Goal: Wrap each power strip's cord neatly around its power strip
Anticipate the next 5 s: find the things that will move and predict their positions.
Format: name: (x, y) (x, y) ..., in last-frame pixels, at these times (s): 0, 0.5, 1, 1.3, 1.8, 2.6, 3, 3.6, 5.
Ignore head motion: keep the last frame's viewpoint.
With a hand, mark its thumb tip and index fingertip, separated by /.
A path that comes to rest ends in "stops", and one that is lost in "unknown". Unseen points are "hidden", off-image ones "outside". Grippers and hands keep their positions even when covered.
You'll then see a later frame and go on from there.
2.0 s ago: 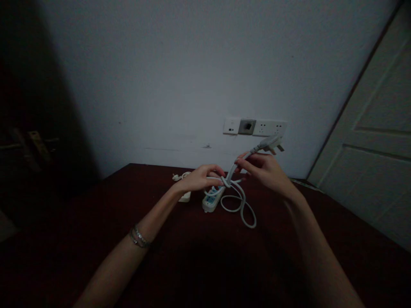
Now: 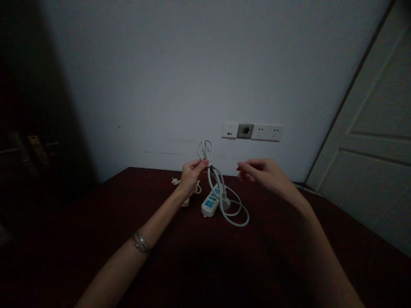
left hand: (209, 161)/(210, 164) (204, 156)/(210, 160) (208, 166)/(211, 161) (213, 174)/(215, 164) (218, 177)/(221, 165) (207, 171)/(213, 162) (217, 171)/(216, 165) (221, 176)/(221, 167) (220, 179)/(219, 164)
right hand: (236, 164)/(237, 175) (223, 171)/(224, 178) (222, 176)/(230, 189) (221, 178)/(226, 187) (220, 179)/(226, 190) (226, 171)/(226, 175) (228, 170)/(225, 170) (224, 177)/(221, 176) (229, 178)/(226, 183)

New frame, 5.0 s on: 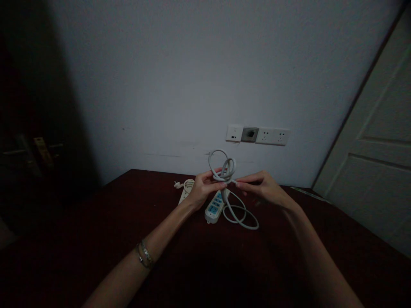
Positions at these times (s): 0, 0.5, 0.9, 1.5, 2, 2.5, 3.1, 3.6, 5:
left hand: (227, 186)/(225, 169) (230, 187)/(229, 176) (219, 177)/(219, 167) (220, 176)/(219, 170) (230, 186)/(228, 172) (221, 176)/(218, 175) (218, 174)/(218, 177) (214, 178)/(223, 184) (222, 182)/(224, 179)
right hand: (236, 185)/(232, 189) (232, 186)/(235, 196) (234, 189)/(228, 192) (237, 184)/(236, 188) (226, 188)/(226, 195) (233, 188)/(226, 173) (234, 189)/(230, 174) (241, 181)/(236, 169) (241, 179)/(237, 172)

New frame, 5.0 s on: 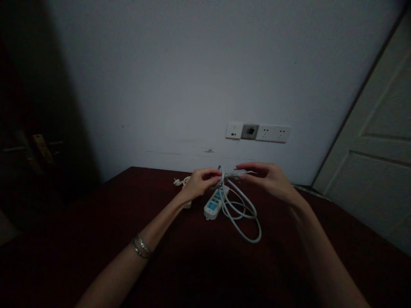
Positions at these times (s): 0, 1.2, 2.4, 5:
white power strip with blue sockets and grey cord: (216, 202) (215, 203) (214, 203) (214, 224)
left hand: (220, 179)/(223, 176) (220, 186)/(228, 187) (195, 159)/(196, 157) (116, 112)/(109, 120)
right hand: (240, 176)/(235, 169) (231, 176)/(230, 187) (226, 200)/(226, 199) (241, 239)/(246, 245)

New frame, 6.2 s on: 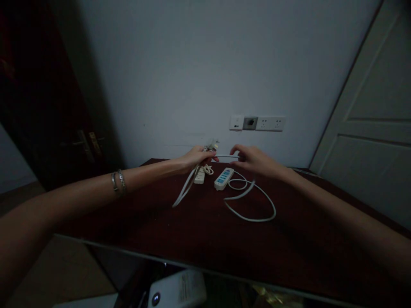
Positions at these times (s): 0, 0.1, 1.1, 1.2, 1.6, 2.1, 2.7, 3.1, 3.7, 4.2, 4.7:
white power strip with blue sockets and grey cord: (224, 178) (224, 178) (226, 178) (226, 178) (226, 179) (225, 179) (225, 178) (224, 178) (224, 176) (226, 172) (226, 170)
left hand: (216, 153)/(216, 161) (211, 152)/(208, 160) (182, 153)/(183, 155) (180, 154)/(183, 153) (183, 159)/(185, 159) (174, 134)/(174, 136) (171, 141)/(171, 142) (172, 137)/(177, 138) (204, 130)/(204, 131) (233, 142)/(233, 143) (237, 149)/(238, 148)
right hand: (230, 163)/(229, 158) (231, 167)/(232, 161) (264, 173)/(253, 166) (258, 176)/(249, 175) (241, 209)/(242, 219) (249, 192)/(251, 195) (246, 209)/(249, 217) (233, 208)/(232, 215) (245, 174)/(240, 171) (239, 142)/(238, 144) (230, 153)/(233, 152)

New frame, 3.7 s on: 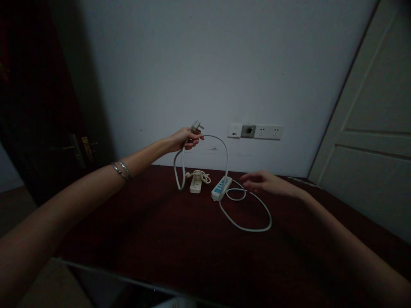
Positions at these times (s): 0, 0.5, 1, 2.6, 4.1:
white power strip with blue sockets and grey cord: (222, 187) (224, 184) (224, 180) (225, 160) (205, 149)
left hand: (202, 138)/(202, 139) (231, 152)/(231, 152) (236, 158)/(237, 157) (225, 171)/(217, 166) (200, 159)/(198, 153)
right hand: (244, 186)/(239, 182) (238, 152)/(236, 154) (228, 162)/(231, 162) (355, 123)/(332, 133) (280, 158)/(273, 165)

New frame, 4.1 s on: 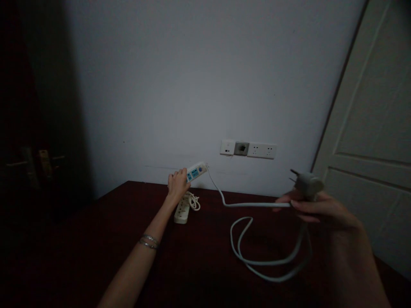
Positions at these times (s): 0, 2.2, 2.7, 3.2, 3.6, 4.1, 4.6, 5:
white power strip with blue sockets and grey cord: (193, 174) (217, 200) (223, 196) (223, 196) (210, 183) (183, 175) (218, 225) (225, 233)
left hand: (188, 182)/(187, 174) (212, 214)/(225, 192) (223, 218)/(224, 191) (222, 215)/(215, 191) (213, 198)/(203, 180) (182, 186)/(178, 176) (201, 227)/(214, 215) (209, 233)/(224, 216)
right hand: (289, 202)/(278, 207) (223, 185)/(218, 194) (227, 189)/(226, 189) (232, 185)/(232, 189) (227, 183)/(229, 195) (241, 193)/(243, 200) (257, 186)/(254, 188) (248, 184)/(249, 186)

